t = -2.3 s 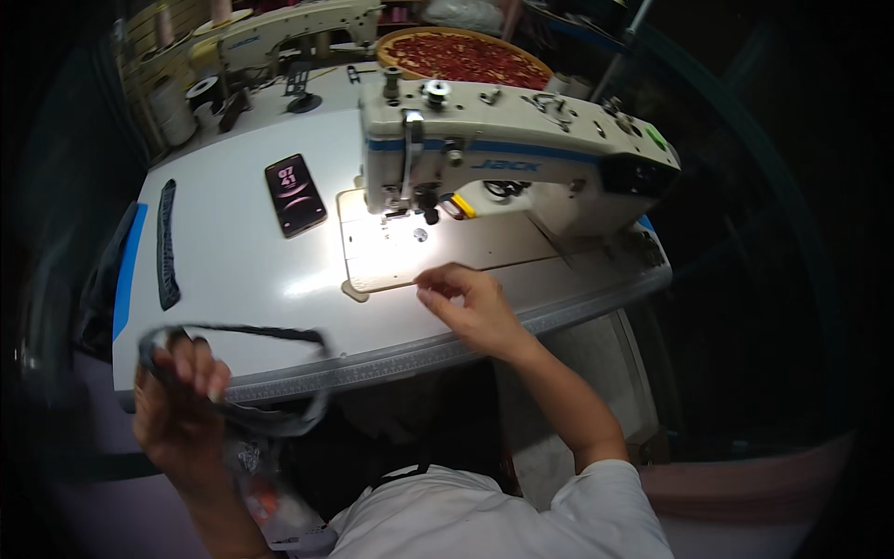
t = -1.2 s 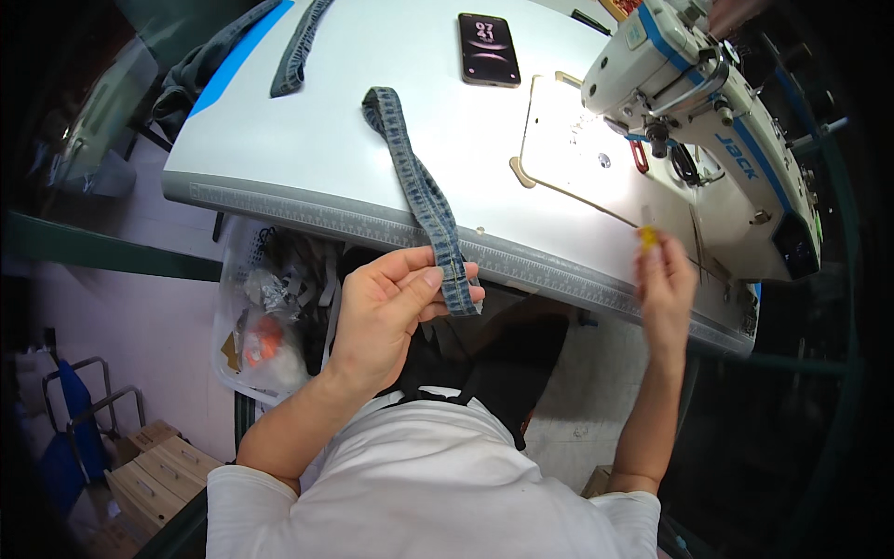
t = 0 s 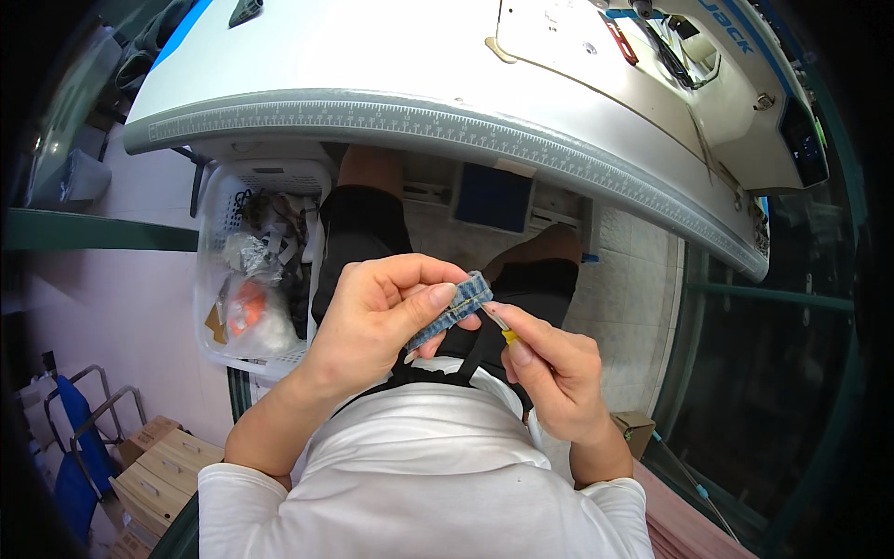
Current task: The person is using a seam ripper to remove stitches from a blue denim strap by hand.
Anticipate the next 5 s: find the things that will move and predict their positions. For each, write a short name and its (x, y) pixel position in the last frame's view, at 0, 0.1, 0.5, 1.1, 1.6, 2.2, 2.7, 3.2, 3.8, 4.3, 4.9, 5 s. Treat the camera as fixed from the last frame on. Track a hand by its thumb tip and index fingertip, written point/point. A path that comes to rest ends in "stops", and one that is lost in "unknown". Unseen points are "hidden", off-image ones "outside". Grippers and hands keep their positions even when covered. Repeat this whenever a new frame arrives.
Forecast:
blue denim strap: (461, 300) (463, 300) (475, 328) (466, 288) (454, 269) (467, 286) (469, 287) (469, 288) (469, 292) (487, 301) (478, 298) (478, 298)
yellow seam ripper: (507, 334) (508, 345) (538, 312) (550, 307) (515, 333) (487, 332) (486, 329) (486, 331) (500, 347) (565, 325) (510, 348) (509, 348)
left hand: (452, 284)/(470, 283) (448, 290)/(465, 286) (458, 311)/(469, 298) (464, 302)/(498, 295) (454, 295)/(466, 292) (458, 319)/(469, 309) (460, 320)/(469, 307) (458, 323)/(467, 310) (468, 331)/(471, 331) (476, 331)/(472, 338) (464, 322)/(462, 321) (463, 322)/(465, 319)
right hand: (514, 350)/(495, 304) (511, 351)/(493, 309) (492, 319)/(489, 329) (506, 300)/(496, 320) (507, 346)/(500, 307) (500, 341)/(485, 309) (501, 343)/(485, 308) (507, 345)/(486, 310) (484, 346)/(489, 312) (561, 327)/(545, 286) (512, 355)/(499, 309) (511, 355)/(498, 309)

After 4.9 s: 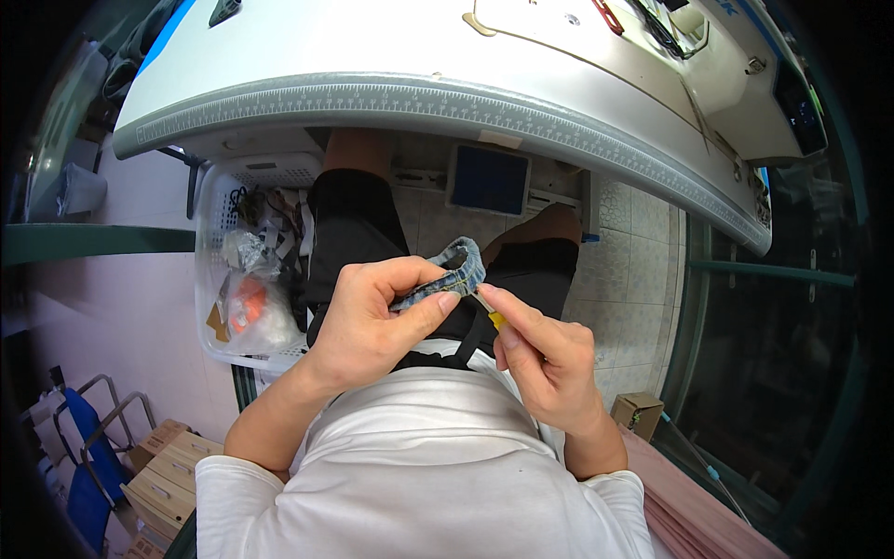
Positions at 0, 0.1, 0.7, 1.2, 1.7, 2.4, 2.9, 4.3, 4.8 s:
blue denim strap: (467, 273) (467, 273) (464, 272) (467, 292) (459, 269) (459, 268) (462, 272) (472, 276) (467, 268)
yellow seam ripper: (497, 320) (497, 320) (487, 322) (617, 251) (482, 328) (479, 326) (483, 326) (492, 335) (489, 332)
left hand: (453, 299)/(452, 298) (451, 298)/(455, 295) (454, 303)/(458, 302) (461, 337)/(456, 346) (446, 301)/(452, 298) (448, 303)/(453, 301) (455, 303)/(452, 313) (459, 314)/(465, 299) (451, 305)/(459, 289)
right hand: (506, 332)/(489, 283) (505, 332)/(487, 283) (492, 337)/(479, 287) (613, 259)/(613, 214) (487, 342)/(475, 289) (489, 340)/(474, 286) (485, 339)/(476, 289) (497, 351)/(485, 297) (496, 349)/(483, 292)

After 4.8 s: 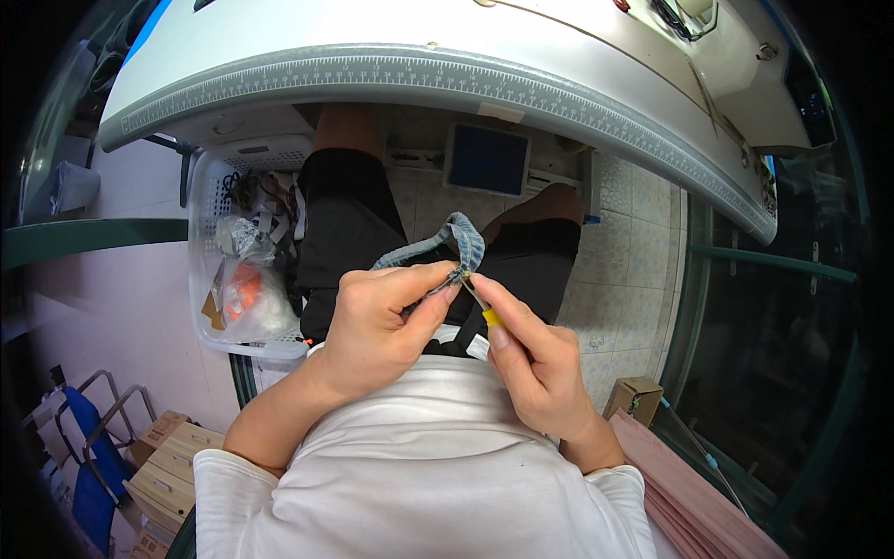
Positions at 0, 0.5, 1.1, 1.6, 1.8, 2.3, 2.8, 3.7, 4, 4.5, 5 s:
blue denim strap: (467, 249) (475, 265) (474, 261) (474, 260) (473, 257) (462, 250) (463, 279) (476, 268) stops
yellow seam ripper: (490, 317) (491, 325) (500, 327) (499, 323) (497, 322) (490, 316) (538, 302) (496, 322) stops
left hand: (450, 288)/(457, 272) (463, 309)/(464, 317) (463, 302)/(467, 295) (461, 302)/(470, 288) (460, 300)/(469, 281) (453, 292)/(455, 277) (458, 304)/(462, 307) (460, 300)/(473, 288) (460, 304)/(473, 291) (457, 299)/(468, 291) (461, 303)/(461, 303)
right hand: (498, 335)/(483, 275) (493, 339)/(481, 287) (504, 345)/(490, 287) (506, 339)/(489, 282) (504, 338)/(488, 278) (492, 332)/(479, 274) (529, 319)/(523, 265) (504, 337)/(490, 285) (509, 334)/(493, 285) (504, 338)/(487, 289) (502, 336)/(496, 289)

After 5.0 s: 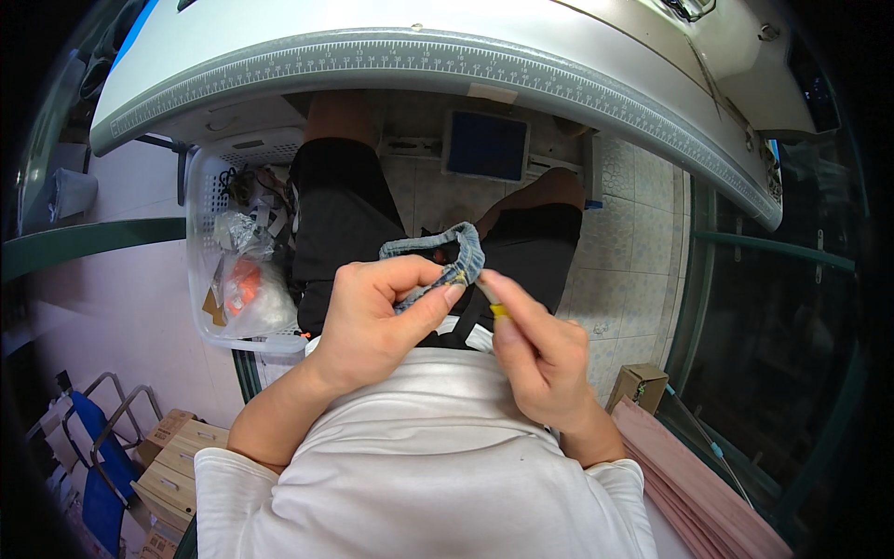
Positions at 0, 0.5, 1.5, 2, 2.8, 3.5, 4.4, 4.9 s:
blue denim strap: (468, 257) (472, 258) (466, 277) (457, 262) (447, 236) (446, 228) (441, 223) (408, 238)
yellow seam ripper: (499, 310) (519, 298) (520, 286) (537, 214) (534, 272) (479, 282) (480, 287) (607, 285)
left hand: (456, 293)/(456, 293) (469, 310)/(457, 308) (450, 279)/(440, 279) (450, 252)/(471, 268) (430, 231)/(458, 222) (424, 225)/(457, 223) (442, 235)/(476, 239) (410, 243)/(440, 258)
right hand: (500, 326)/(492, 277) (474, 291)/(497, 283) (479, 287)/(482, 271) (501, 209)/(496, 193) (529, 275)/(499, 273) (479, 288)/(456, 280) (481, 274)/(455, 285) (634, 235)/(604, 245)

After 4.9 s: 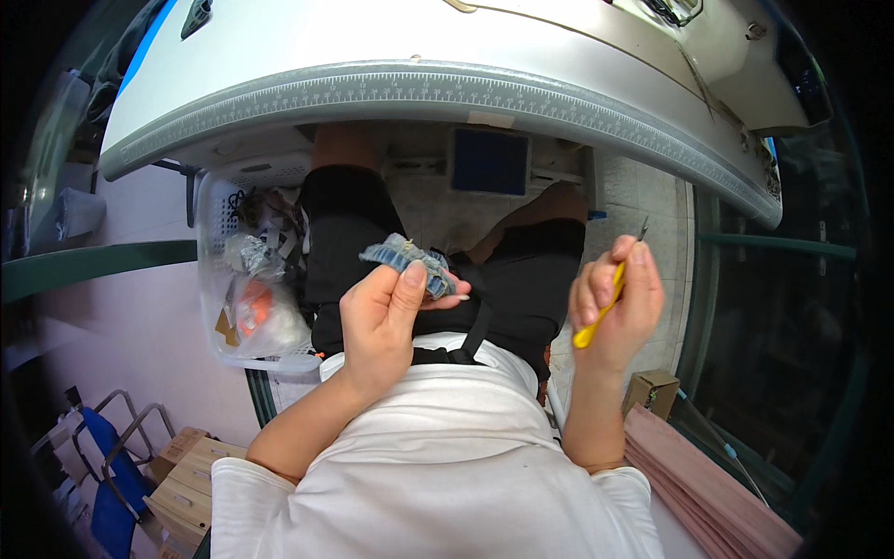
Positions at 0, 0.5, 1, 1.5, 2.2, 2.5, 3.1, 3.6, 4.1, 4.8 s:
blue denim strap: (416, 263) (435, 258) (442, 257) (431, 235) (367, 203) (462, 226) (475, 236) (487, 247) (486, 260) (483, 269)
yellow seam ripper: (606, 299) (516, 292) (532, 309) (511, 283) (497, 280) (566, 235) (519, 334) (532, 310) (556, 297) (526, 264)
left hand: (419, 268)/(447, 280) (423, 255)/(463, 268) (435, 251)/(461, 274) (425, 233)/(461, 247) (350, 178)/(381, 197) (441, 188)/(472, 236) (467, 251)/(485, 253) (475, 257)/(477, 268) (472, 257)/(473, 275) (467, 273)/(462, 290)
right hand: (630, 249)/(602, 261) (453, 310)/(475, 281) (483, 279)/(493, 279) (448, 276)/(467, 265) (476, 263)/(484, 263) (526, 219)/(522, 215) (489, 269)/(499, 247) (492, 271)/(508, 272) (484, 289)/(504, 266) (512, 243)/(525, 245)

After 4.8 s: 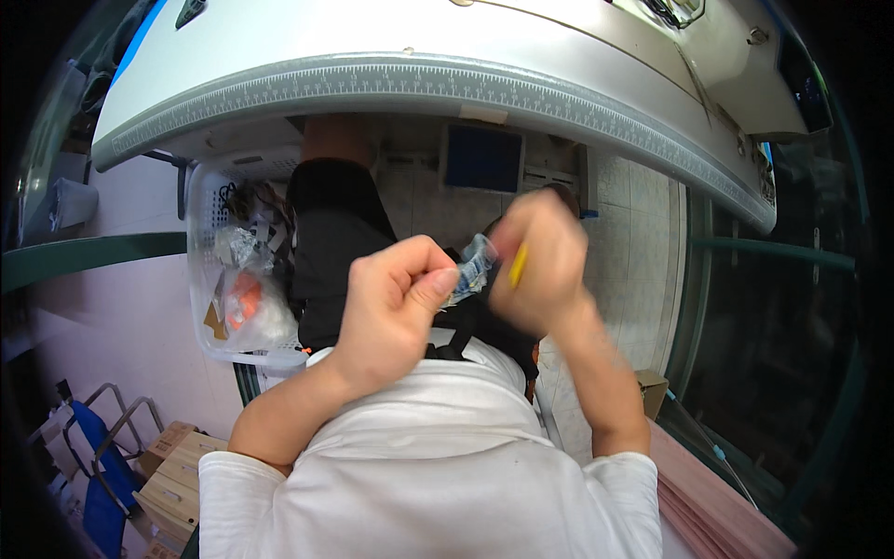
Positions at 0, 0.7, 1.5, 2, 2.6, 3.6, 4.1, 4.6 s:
blue denim strap: (474, 268) (450, 275) (456, 279) (456, 272) (456, 261) (459, 268) (459, 266) (458, 278)
yellow seam ripper: (518, 264) (531, 317) (519, 308) (511, 303) hidden hidden hidden (488, 302)
left hand: (457, 272)/(452, 289) (423, 277)/(423, 269) (451, 300)/(446, 297) (449, 298)/(445, 288) (450, 291)/(447, 283) (456, 293)/(453, 291) (459, 293)/(453, 289) (463, 300)/(457, 301)
right hand: (504, 242)/(517, 245) (476, 278)/(481, 266) (499, 316)/(491, 264) (497, 314)/(475, 279) (490, 309)/(470, 274) (491, 312)/(478, 275) (490, 308)/(476, 274) (496, 309)/(484, 279)

